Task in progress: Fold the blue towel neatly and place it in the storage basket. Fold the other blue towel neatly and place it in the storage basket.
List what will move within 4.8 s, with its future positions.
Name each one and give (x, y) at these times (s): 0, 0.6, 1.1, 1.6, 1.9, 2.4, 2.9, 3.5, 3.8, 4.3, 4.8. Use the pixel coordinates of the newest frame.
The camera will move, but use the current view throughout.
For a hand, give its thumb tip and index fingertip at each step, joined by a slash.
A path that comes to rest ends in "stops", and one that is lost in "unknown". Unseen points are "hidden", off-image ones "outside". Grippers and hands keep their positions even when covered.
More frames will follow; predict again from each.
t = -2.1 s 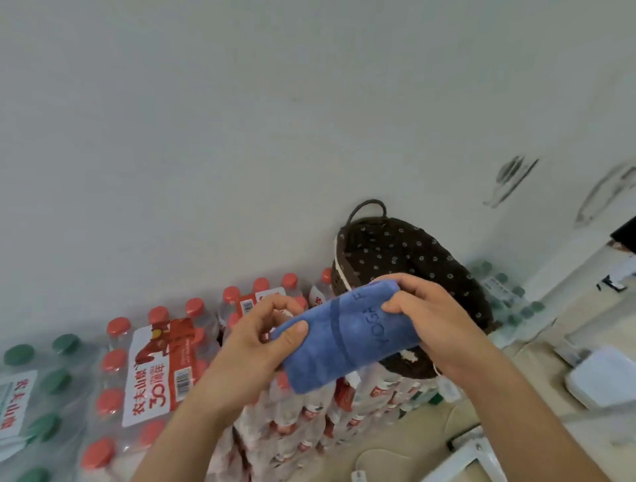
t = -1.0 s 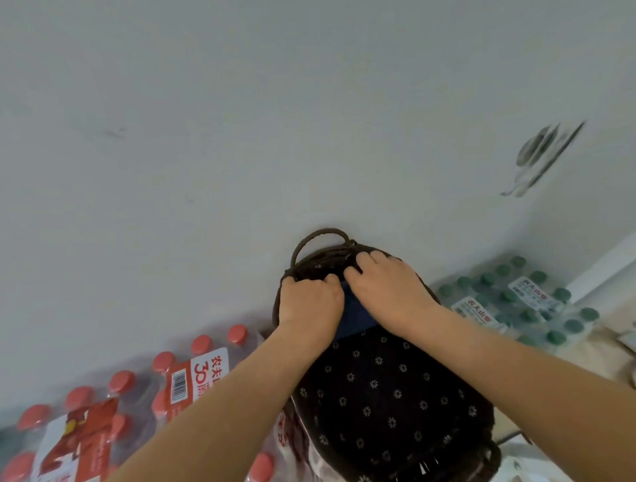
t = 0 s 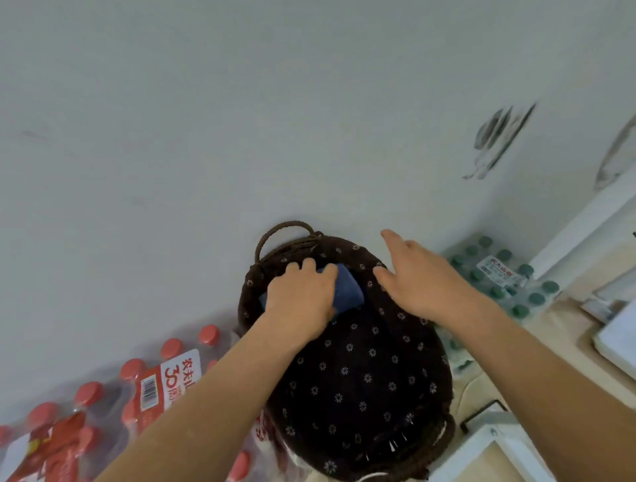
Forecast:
blue towel: (340, 290) (314, 292) (289, 310) (222, 368) stops
left hand: (333, 303)/(331, 265) (298, 309)/(298, 283) (256, 329)/(264, 322) outside outside unknown
right hand: (375, 266)/(380, 231) (331, 310)/(316, 268) (298, 301)/(289, 266) outside outside unknown

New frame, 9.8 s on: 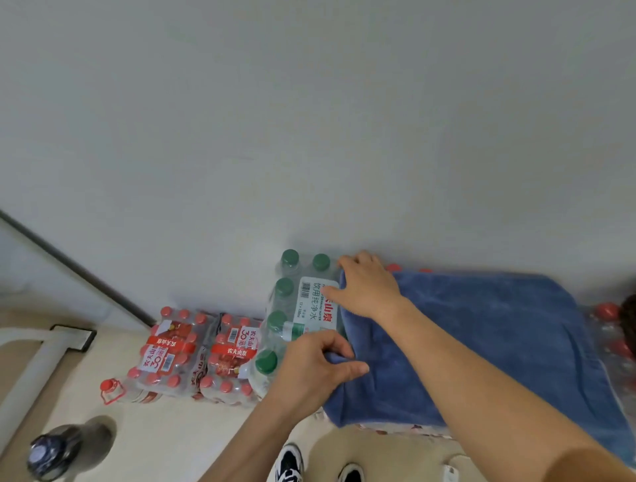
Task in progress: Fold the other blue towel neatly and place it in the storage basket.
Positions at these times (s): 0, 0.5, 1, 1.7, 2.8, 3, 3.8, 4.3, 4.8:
blue towel: (482, 348) (421, 348) (406, 339) (393, 340) (437, 304) (424, 321) (410, 335) (463, 343) (505, 338)
left hand: (364, 365)/(351, 363) (255, 356)/(276, 344) (281, 308)/(284, 301) (316, 247)/(306, 246) (259, 310)/(282, 296) (265, 340)/(282, 331) (264, 331)/(255, 348) (409, 344)/(421, 338) (478, 367)/(506, 371)
right hand: (329, 285)/(344, 265) (391, 253)/(384, 237) (365, 249)/(352, 231) (377, 289)/(370, 281) (585, 385)/(581, 360) (569, 400)/(569, 384) (589, 402)/(602, 404) (589, 394)/(597, 371) (584, 371)/(603, 344)

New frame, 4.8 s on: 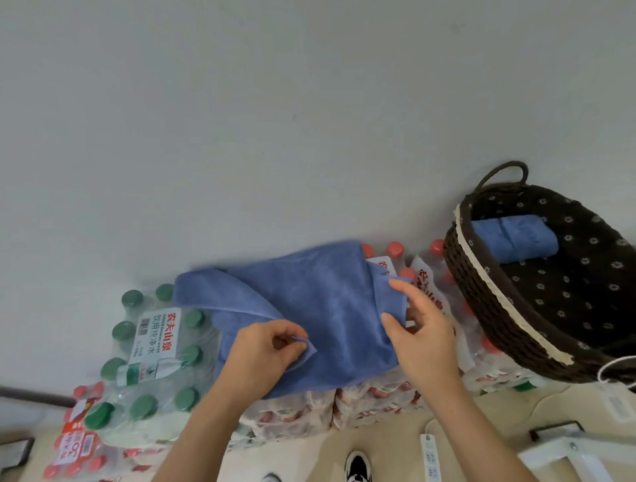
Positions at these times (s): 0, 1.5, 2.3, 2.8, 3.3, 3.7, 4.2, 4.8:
blue towel: (308, 310) (305, 282) (298, 291) (283, 261) (198, 333) outside (270, 357) (286, 336)
left hand: (297, 345)/(307, 342) (340, 287)/(334, 275) (306, 333)/(304, 290) (167, 323)/(163, 314) outside outside (159, 303)/(167, 288) (204, 283)/(212, 278)
right hand: (385, 315)/(389, 285) (341, 290)/(333, 291) (338, 251)/(334, 244) (342, 180)/(339, 156) (330, 165)/(331, 164) (341, 278)/(347, 327) (356, 268)/(353, 267) (348, 254)/(345, 256)

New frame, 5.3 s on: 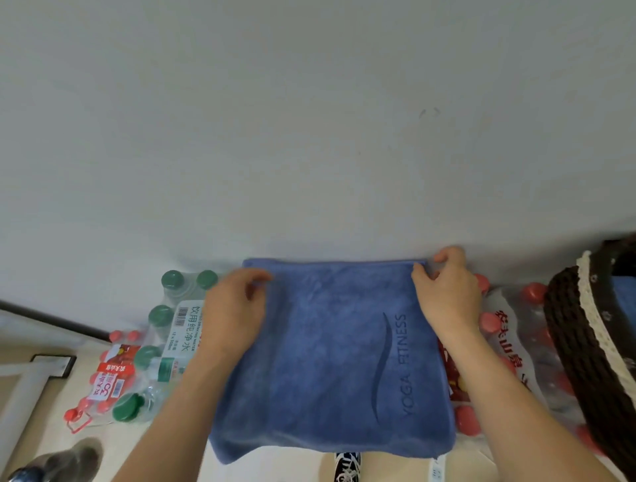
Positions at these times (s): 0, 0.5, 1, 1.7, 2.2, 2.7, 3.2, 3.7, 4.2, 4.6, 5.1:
blue towel: (336, 358) (335, 355) (325, 366) (328, 381) (323, 397) (316, 390) outside (345, 385) (351, 414) (352, 420) (361, 429)
left hand: (261, 285)/(271, 277) (325, 363)/(321, 329) (223, 446)/(211, 455) (217, 463)/(204, 474) outside/(219, 480) (204, 460)/(205, 462) outside/(16, 426) (240, 269)/(229, 302) (350, 332)/(360, 301) (365, 312)/(376, 305) (385, 299)/(377, 301)
right hand: (420, 263)/(433, 261) (378, 338)/(387, 298) (438, 455)/(445, 465) (418, 457)/(413, 443) (428, 478)/(450, 458) outside/(436, 478) outside (445, 279)/(438, 295) (358, 295)/(363, 301) (366, 300)/(352, 312) (373, 314)/(343, 306)

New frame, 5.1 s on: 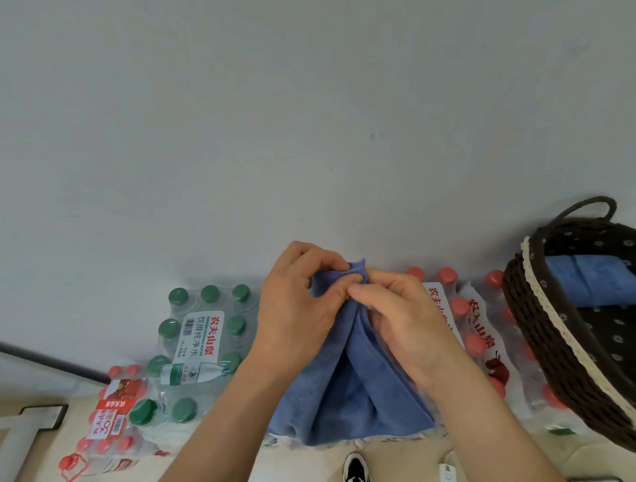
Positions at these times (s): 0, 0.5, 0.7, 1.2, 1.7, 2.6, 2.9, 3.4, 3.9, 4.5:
blue towel: (348, 373) (345, 377) (352, 367) (361, 350) (384, 404) (335, 351) (332, 344) (304, 348) (313, 340) (343, 334)
left hand: (358, 271)/(352, 273) (361, 279)/(319, 300) (334, 287)/(273, 300) (306, 298)/(246, 305) (411, 289)/(383, 310) (255, 326)/(246, 305) (230, 329)/(240, 312) (230, 350)/(203, 311) (278, 325)/(264, 260) (338, 385)/(329, 338)
right hand: (350, 284)/(327, 281) (348, 303)/(329, 280) (381, 286)/(360, 276) (406, 243)/(386, 239) (401, 310)/(398, 266) (404, 305)/(401, 281) (292, 356)/(301, 322) (258, 362)/(271, 322) (304, 301)/(287, 298) (364, 308)/(349, 288)

